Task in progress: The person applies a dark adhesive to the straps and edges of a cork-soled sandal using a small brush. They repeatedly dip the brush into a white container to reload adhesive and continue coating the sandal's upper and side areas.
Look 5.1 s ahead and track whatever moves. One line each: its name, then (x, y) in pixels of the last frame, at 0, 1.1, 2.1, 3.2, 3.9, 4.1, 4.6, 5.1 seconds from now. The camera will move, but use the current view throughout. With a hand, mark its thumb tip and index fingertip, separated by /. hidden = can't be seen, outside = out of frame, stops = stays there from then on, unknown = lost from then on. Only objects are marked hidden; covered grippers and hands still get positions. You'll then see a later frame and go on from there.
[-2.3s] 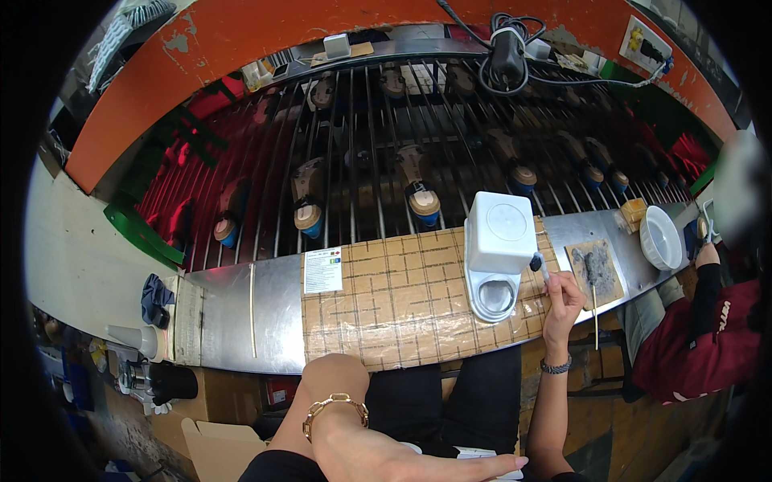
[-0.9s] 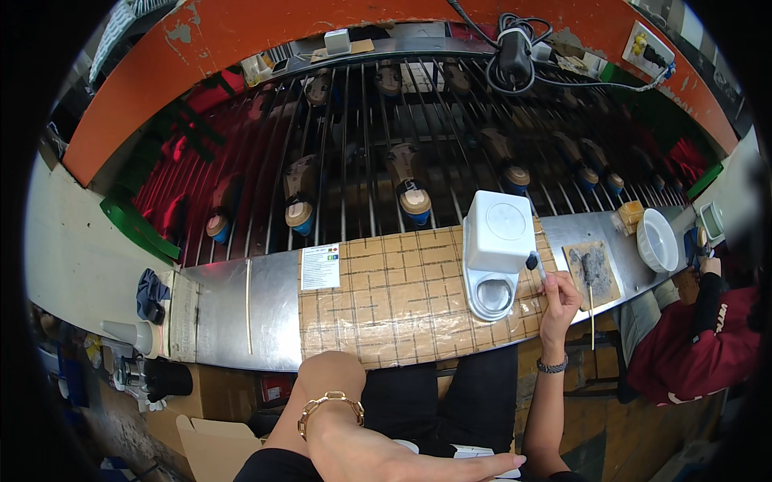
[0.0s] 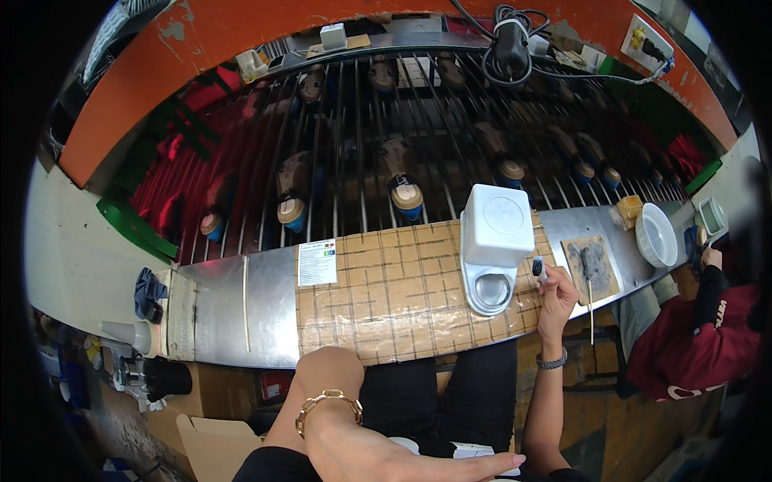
small pale-blue brush with dark bristles: (543, 275) (519, 287) (523, 287) (514, 288) (517, 297) (533, 277) (517, 333) (537, 322)
cork-soled sandal with dark straps on a blue last: (402, 177) (402, 177) (402, 177) (366, 296) (368, 356) (420, 360) (460, 356) (473, 364)
left hand: outside outside (437, 155)/(400, 132) (340, 319)/(360, 261) (424, 342)/(348, 286) (441, 351)/(387, 302) (454, 344)/(423, 301) (443, 348)/(440, 328)
right hand: (546, 274)/(539, 263) (524, 295)/(522, 282) (534, 279)/(535, 269) (526, 296)/(525, 284) (524, 296)/(518, 297) (545, 287)/(548, 271) (527, 336)/(531, 322) (555, 322)/(560, 307)

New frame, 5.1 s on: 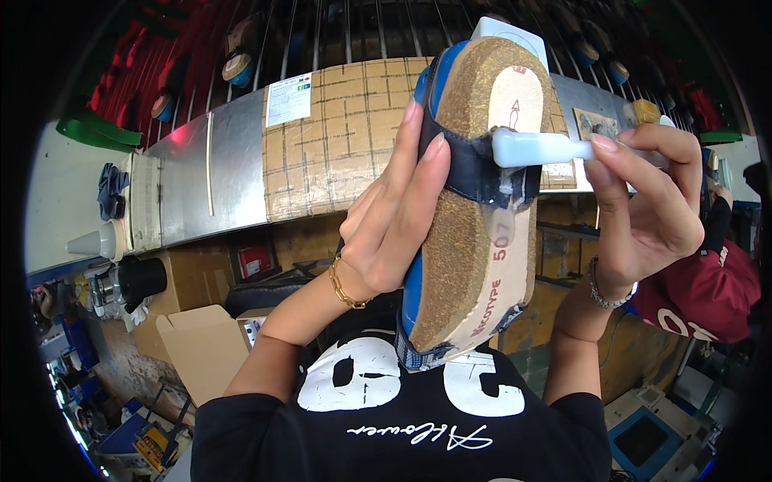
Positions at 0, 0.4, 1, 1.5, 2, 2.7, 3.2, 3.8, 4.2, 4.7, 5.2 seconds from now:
small pale-blue brush with dark bristles: (567, 149) (580, 166) (577, 198) (566, 190) (573, 156) (538, 245) (569, 203) (544, 256) (562, 176) (541, 212) (545, 200)
cork-soled sandal with dark straps on a blue last: (474, 205) (480, 202) (481, 202) (459, 172) (468, 175) (453, 170) (461, 171) (471, 172) (477, 176) (439, 143) (451, 147)
left hand: (438, 177)/(435, 136) (435, 199)/(417, 115) (445, 207)/(421, 124) (420, 153)/(368, 73) (424, 143)/(372, 66) (419, 139)/(353, 73) (452, 123)/(379, 50) (450, 121)/(400, 40) (468, 126)/(410, 40) (431, 109)/(356, 35) (432, 105)/(366, 25)
right hand: (588, 158)/(601, 132) (592, 171)/(602, 141) (588, 205)/(597, 174) (576, 190)/(583, 162) (586, 165)/(597, 137) (541, 247)/(556, 225) (568, 207)/(590, 177) (562, 262)/(570, 231) (572, 170)/(572, 141) (549, 216)/(553, 191) (548, 206)/(568, 186)

